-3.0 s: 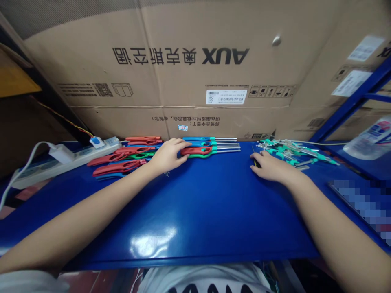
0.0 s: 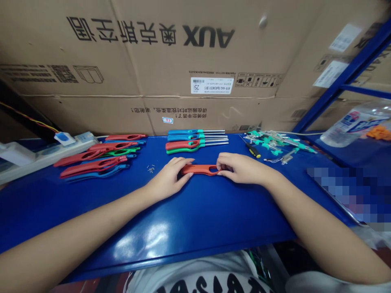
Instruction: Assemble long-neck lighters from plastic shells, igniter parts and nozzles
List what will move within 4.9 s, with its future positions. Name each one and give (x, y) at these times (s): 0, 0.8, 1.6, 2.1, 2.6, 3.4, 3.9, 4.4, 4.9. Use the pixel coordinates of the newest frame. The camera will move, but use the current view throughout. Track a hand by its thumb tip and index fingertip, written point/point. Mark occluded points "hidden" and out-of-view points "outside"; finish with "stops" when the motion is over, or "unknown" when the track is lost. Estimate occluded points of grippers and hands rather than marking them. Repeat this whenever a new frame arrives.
orange-red lighter shell half: (200, 171) (202, 166) (202, 165) (198, 162) stops
orange-red lighter shell half: (200, 168) (207, 185) (204, 178) (203, 177) (205, 177) (205, 176) (204, 176) (197, 176) (197, 176)
metal nozzle tube with wires: hidden hidden hidden hidden hidden hidden (280, 135) (229, 149) (221, 157)
left hand: (193, 173)/(196, 162) (189, 173)/(193, 158) (196, 183)/(198, 178) (198, 184)/(201, 176) (197, 182)/(199, 176) (196, 180)/(194, 176) (191, 176)/(189, 174) (177, 171)/(186, 163) (189, 170)/(190, 150)
right hand: (220, 172)/(221, 172) (221, 177)/(228, 180) (214, 172)/(212, 165) (211, 174)/(213, 172) (291, 147)/(285, 145) unknown

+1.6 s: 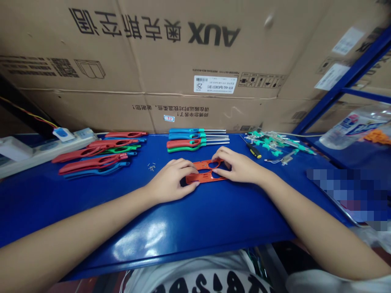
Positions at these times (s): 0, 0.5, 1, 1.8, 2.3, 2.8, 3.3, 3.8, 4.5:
metal nozzle tube with wires: hidden hidden hidden hidden (281, 136) (231, 148) (223, 156) (221, 170) (224, 177)
left hand: (197, 182)/(199, 177) (199, 183)/(202, 175) (198, 181)/(200, 175) (198, 179)/(195, 175) (192, 175)/(190, 173) (178, 170)/(187, 161) (190, 168)/(192, 149) (192, 166)/(194, 164) (197, 173)/(199, 174)
right hand: (215, 171)/(213, 164) (212, 173)/(214, 171) (291, 148)/(285, 146) unknown

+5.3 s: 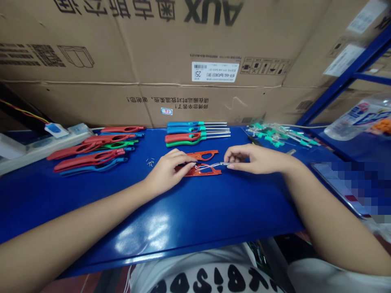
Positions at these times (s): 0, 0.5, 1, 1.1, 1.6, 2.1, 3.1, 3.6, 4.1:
metal nozzle tube with wires: (227, 164) (224, 170) (222, 172) (222, 172) (221, 173) (222, 173) (220, 174) (209, 174) (213, 172)
right hand: (228, 168)/(227, 166) (226, 171)/(226, 173) (225, 170)/(228, 176) (225, 171)/(228, 177) (231, 173)/(232, 179) (230, 172)/(234, 178) (228, 171)/(231, 178) (213, 178)/(210, 177) (212, 170)/(214, 172)

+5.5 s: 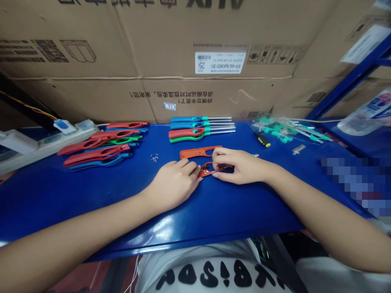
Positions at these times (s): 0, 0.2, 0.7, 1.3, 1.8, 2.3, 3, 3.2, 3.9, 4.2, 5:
metal nozzle tube with wires: (226, 167) (227, 166) (225, 165) (251, 157) (226, 164) hidden hidden hidden (251, 153) (252, 153) (227, 162)
left hand: (201, 177)/(198, 171) (202, 175)/(202, 168) (202, 175)/(203, 171) (202, 174)/(205, 168) (203, 174)/(208, 172) stops
right hand: (216, 175)/(219, 173) (214, 173)/(221, 176) (214, 172)/(212, 167) (212, 165)/(211, 167) (217, 171)/(214, 167) (216, 169)/(220, 169) (220, 168)/(216, 169) (219, 169)/(214, 170) (218, 169)/(210, 170) (219, 170)/(212, 171) (224, 158)/(218, 154)

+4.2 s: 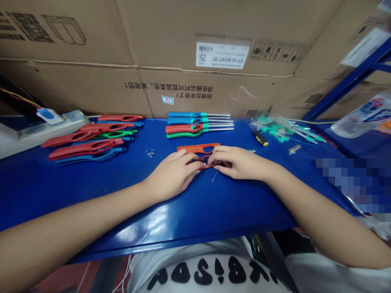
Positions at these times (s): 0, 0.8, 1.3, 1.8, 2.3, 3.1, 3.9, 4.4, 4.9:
metal nozzle tube with wires: (250, 151) (226, 160) (238, 158) (240, 160) (241, 162) (241, 161) (234, 162) hidden hidden
small teal plastic trigger: hidden hidden hidden hidden (234, 140) (231, 144) (220, 154) (213, 161) (207, 163)
right hand: (217, 168)/(210, 168) (222, 156)/(216, 151) (273, 137)/(271, 130) (274, 137)/(273, 132) (235, 141)/(234, 142) (235, 146)/(237, 148) (226, 154)/(227, 157) (220, 161)/(219, 164) (215, 164)/(216, 167)

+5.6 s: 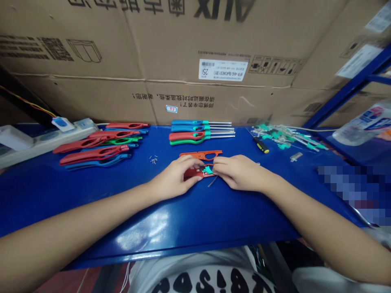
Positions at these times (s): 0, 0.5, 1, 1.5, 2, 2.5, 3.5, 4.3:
metal nozzle tube with wires: hidden hidden (227, 171) (229, 170) (241, 168) stops
left hand: (202, 176)/(205, 168) (201, 177)/(210, 166) (199, 178)/(211, 171) (201, 177)/(211, 168) (199, 177)/(212, 173) (200, 176)/(213, 163) (200, 177)/(212, 167) (200, 177)/(212, 168)
right hand: (217, 173)/(219, 177) (219, 174)/(216, 175) (224, 165)/(220, 166) (225, 176)/(220, 175) (245, 142)/(243, 140) (268, 137)/(268, 132) (264, 134)/(264, 134) (262, 137)/(264, 137)

